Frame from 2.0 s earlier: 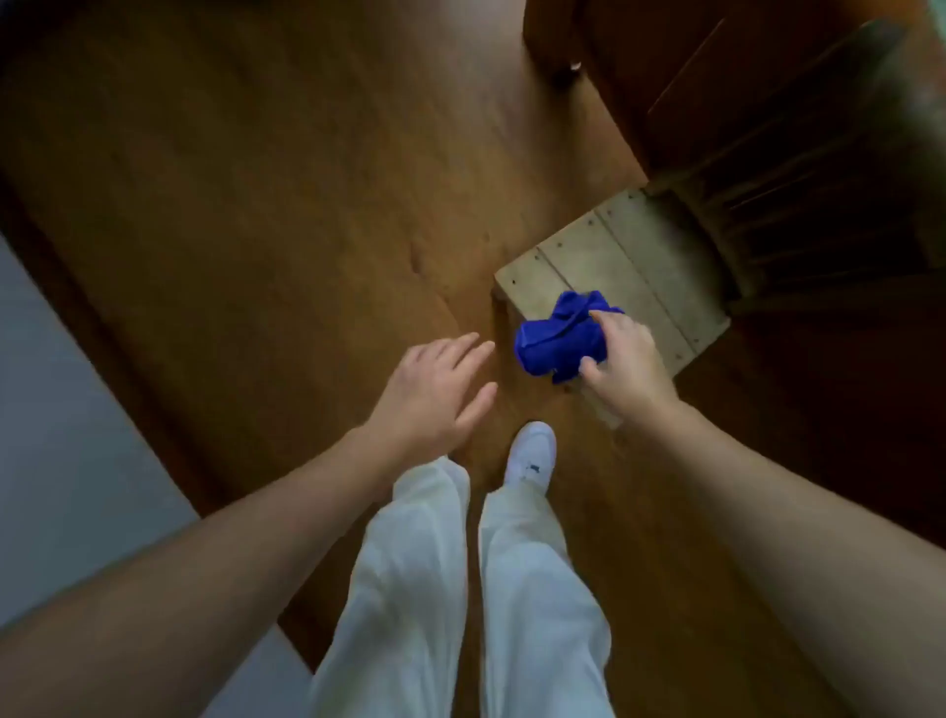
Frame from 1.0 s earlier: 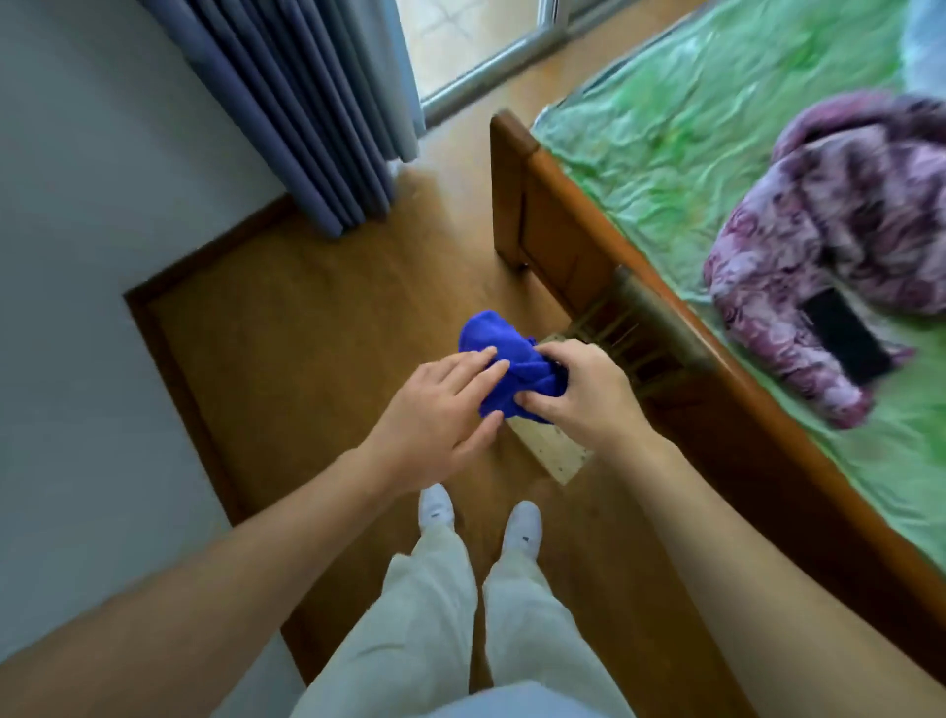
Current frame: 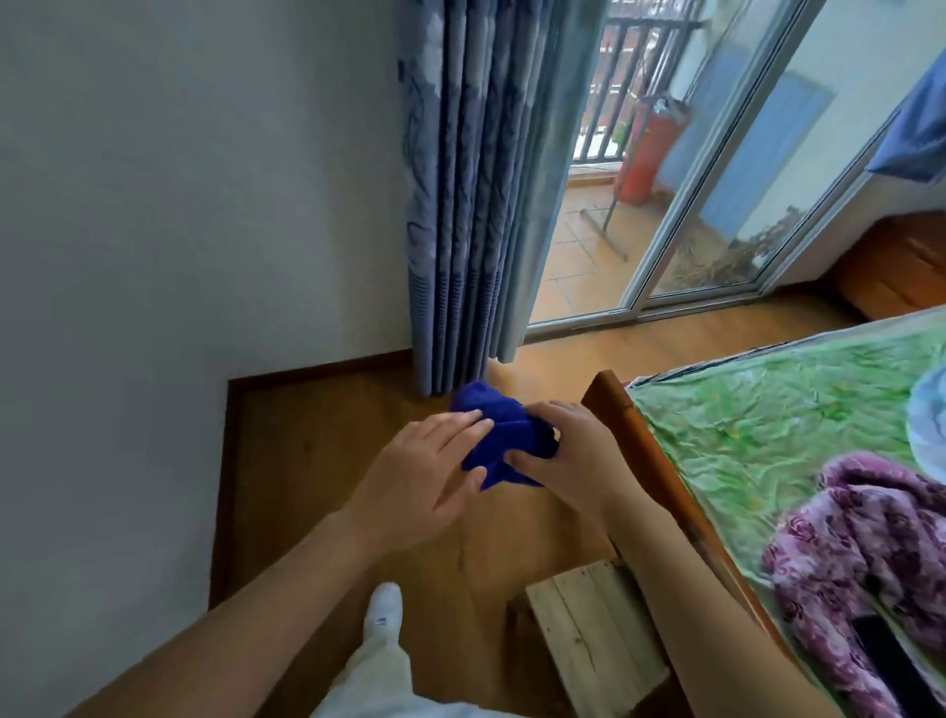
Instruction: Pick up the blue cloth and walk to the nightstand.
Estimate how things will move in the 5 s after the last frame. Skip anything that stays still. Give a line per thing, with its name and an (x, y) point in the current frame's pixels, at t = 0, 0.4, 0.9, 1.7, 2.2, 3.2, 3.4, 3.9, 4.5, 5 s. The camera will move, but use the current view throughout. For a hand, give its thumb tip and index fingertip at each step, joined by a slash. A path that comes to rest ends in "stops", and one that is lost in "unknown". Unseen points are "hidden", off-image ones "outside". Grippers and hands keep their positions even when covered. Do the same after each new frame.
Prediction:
blue cloth: (503, 432) (454, 366) (554, 271) (677, 186) (764, 179) (925, 164) outside outside outside outside
left hand: (480, 466)/(486, 422) (432, 377)/(442, 352) (540, 274)/(548, 260) (662, 182)/(671, 181) (753, 167)/(760, 173) (915, 155)/(921, 160) outside outside outside outside
right hand: (508, 454)/(508, 415) (456, 378)/(465, 361) (553, 280)/(562, 274) (673, 188)/(688, 187) (760, 183)/(777, 185) (921, 168)/(938, 170) outside outside outside outside

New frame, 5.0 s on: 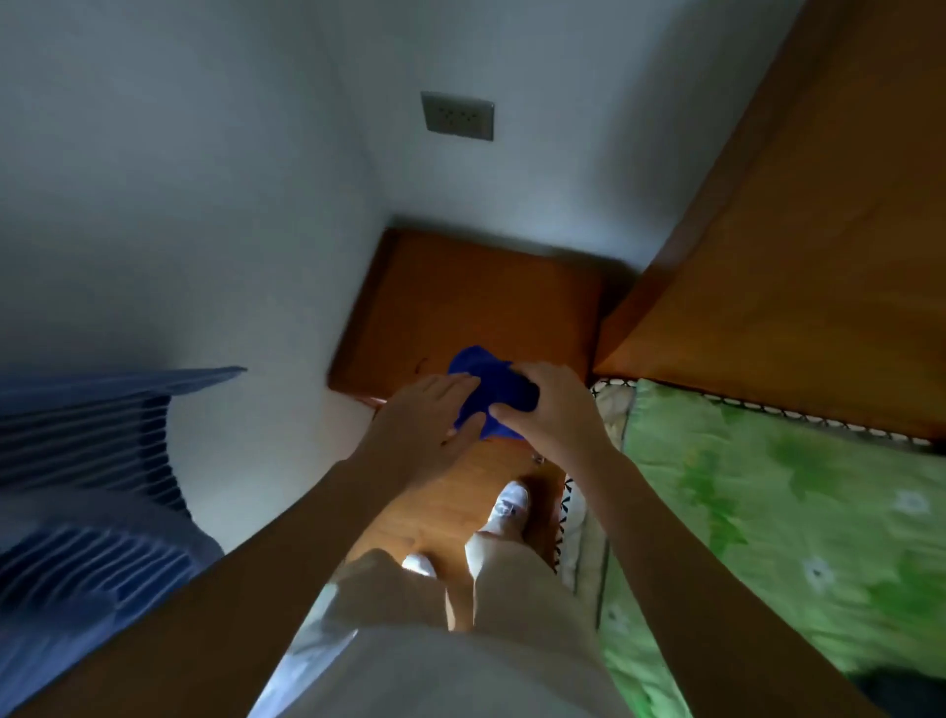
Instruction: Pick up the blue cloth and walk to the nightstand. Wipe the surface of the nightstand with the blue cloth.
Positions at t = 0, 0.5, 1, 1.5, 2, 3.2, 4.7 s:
blue cloth: (492, 389) (506, 367) (494, 372) (493, 376) (490, 380) (535, 374) (506, 358)
left hand: (479, 415)/(472, 387) (489, 390)/(489, 376) (458, 387)/(460, 368) (453, 389)/(456, 366) stops
right hand: (491, 408)/(503, 396) (508, 383)/(519, 374) (485, 379)/(504, 361) (488, 380)/(504, 360) (485, 381)/(500, 358) (527, 379)/(546, 361) (499, 364)/(519, 344)

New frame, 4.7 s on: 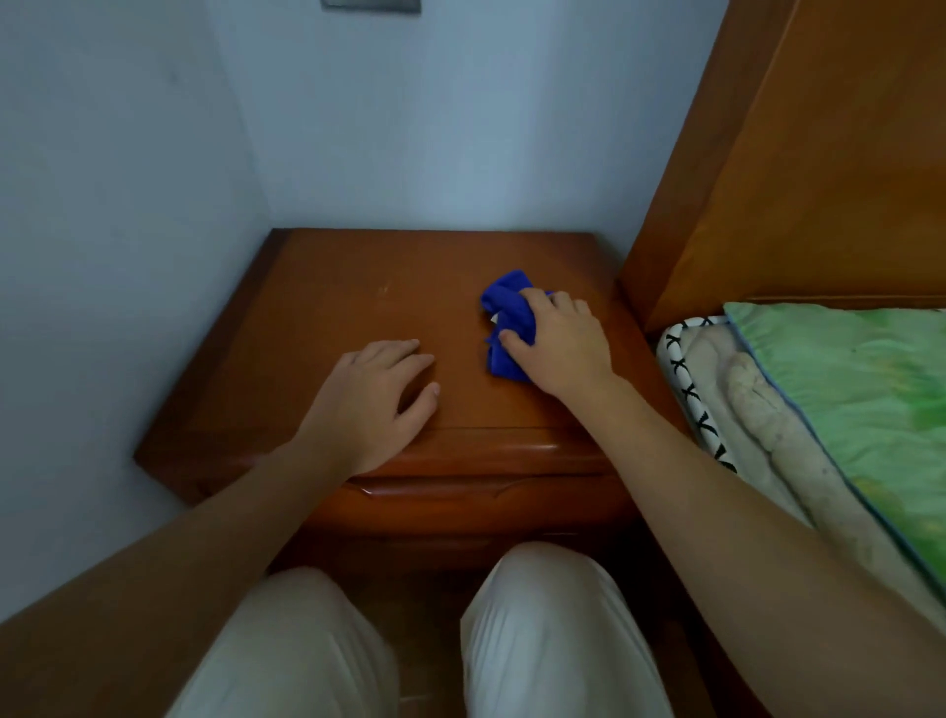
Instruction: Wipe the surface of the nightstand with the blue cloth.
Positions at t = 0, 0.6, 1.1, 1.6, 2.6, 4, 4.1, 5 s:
blue cloth: (511, 323) (490, 377) (456, 387) (444, 317) (414, 310) (344, 415) (343, 404) (327, 413)
left hand: (435, 383)/(430, 356) (352, 383)/(347, 360) (349, 383)/(346, 359) (347, 381)/(346, 360) (345, 379)/(345, 358) (260, 418)/(257, 384) stops
right hand: (504, 330)/(527, 294) (479, 384)/(490, 339) (449, 401)/(459, 349) (431, 323)/(449, 287) (404, 315)/(422, 282) (336, 428)/(344, 372) (332, 417)/(340, 363) (319, 426)/(324, 371)

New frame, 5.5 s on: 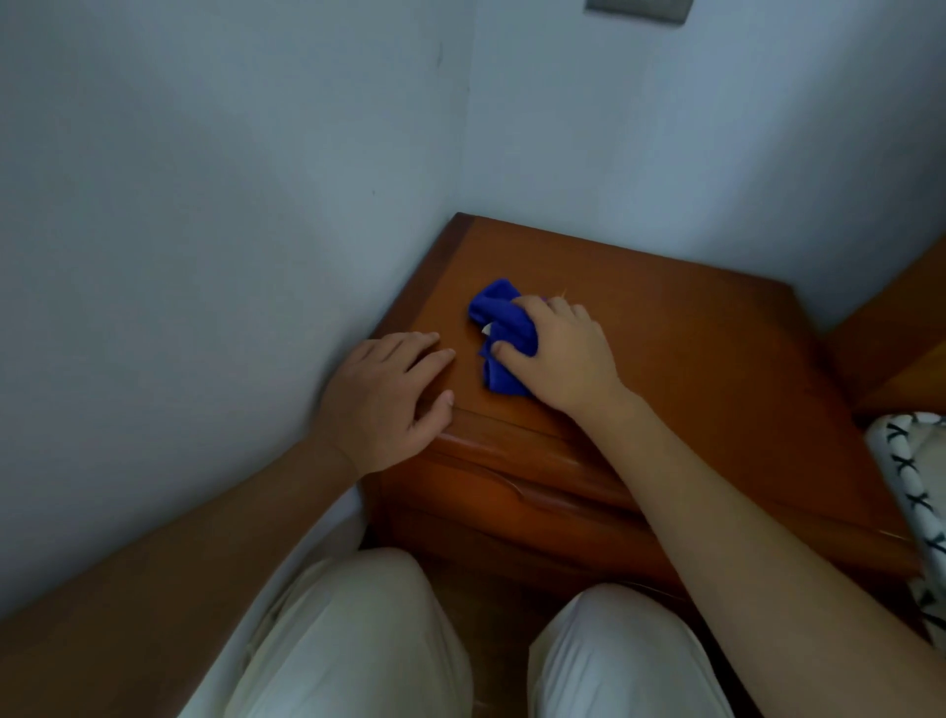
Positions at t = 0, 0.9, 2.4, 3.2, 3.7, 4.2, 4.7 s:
blue cloth: (504, 335) (439, 307) (407, 342) (526, 356) (573, 365) (550, 299) (516, 351)
left hand: (442, 393)/(440, 356) (398, 455)/(388, 404) (401, 467)/(390, 401) (442, 425)/(439, 380) (491, 398)/(489, 364) (494, 391)/(487, 358) (468, 361)/(462, 352)
right hand: (497, 342)/(515, 304) (431, 311)/(455, 279) (403, 354)/(393, 327) (520, 365)/(520, 326) (566, 370)/(567, 328) (544, 303)/(554, 272) (512, 363)/(510, 312)

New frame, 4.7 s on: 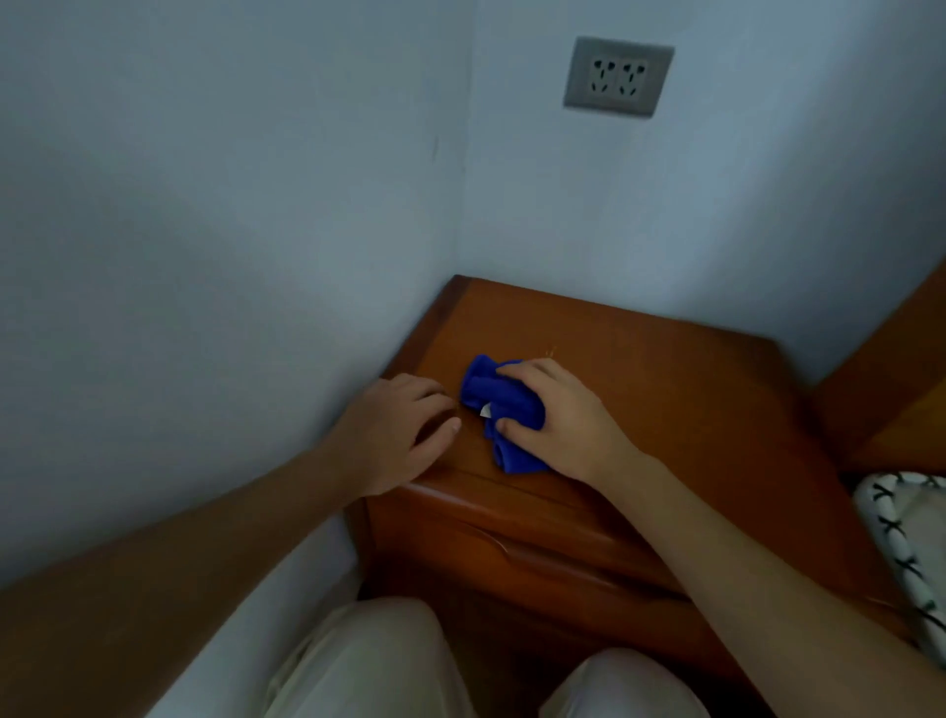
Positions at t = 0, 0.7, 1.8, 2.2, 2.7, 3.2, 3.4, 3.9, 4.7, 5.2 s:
blue cloth: (504, 410) (446, 309) (441, 350) (485, 306) (505, 380) (518, 356) (523, 384) (554, 346) (593, 356) (590, 442)
left hand: (456, 420)/(452, 410) (444, 424)/(446, 404) (442, 424)/(443, 405) (443, 424)/(445, 407) (442, 424)/(442, 408) (441, 423)/(440, 409) (441, 421)/(441, 407) (442, 422)/(442, 406) (443, 423)/(442, 406) (541, 439)/(512, 426)
right hand: (499, 421)/(498, 372) (440, 311)/(446, 297) (438, 356)/(431, 332) (480, 307)/(492, 291) (502, 384)/(498, 360) (512, 359)/(518, 333) (519, 391)/(518, 363) (549, 348)/(559, 324) (586, 359)/(598, 333) (585, 449)/(585, 406)

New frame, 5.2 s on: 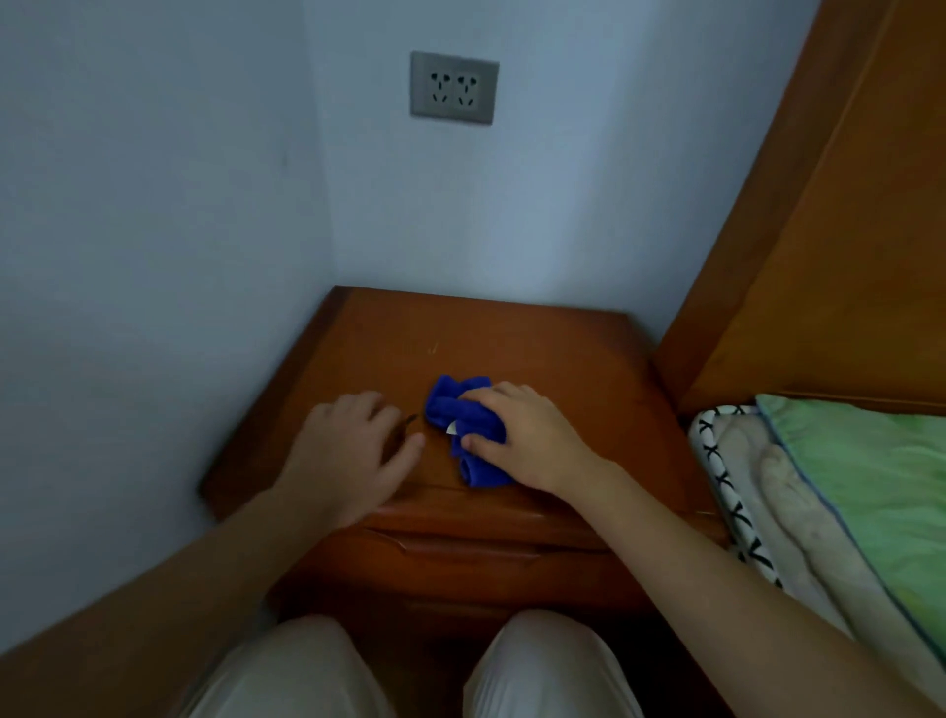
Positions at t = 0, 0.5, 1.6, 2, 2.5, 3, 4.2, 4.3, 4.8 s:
blue cloth: (469, 428) (506, 370) (543, 343) (585, 412) (587, 359) (612, 389) (584, 356) (585, 362) (595, 352)
left hand: (417, 432)/(395, 425) (463, 459)/(451, 432) (464, 464)/(451, 436) stops
right hand: (464, 434)/(462, 396) (497, 371)/(500, 355) (531, 341)/(548, 339) (580, 413)/(585, 384) (577, 355)/(578, 346) (598, 384)/(600, 362) (577, 346)/(586, 336) (578, 359)/(585, 344) (585, 353)/(597, 342)

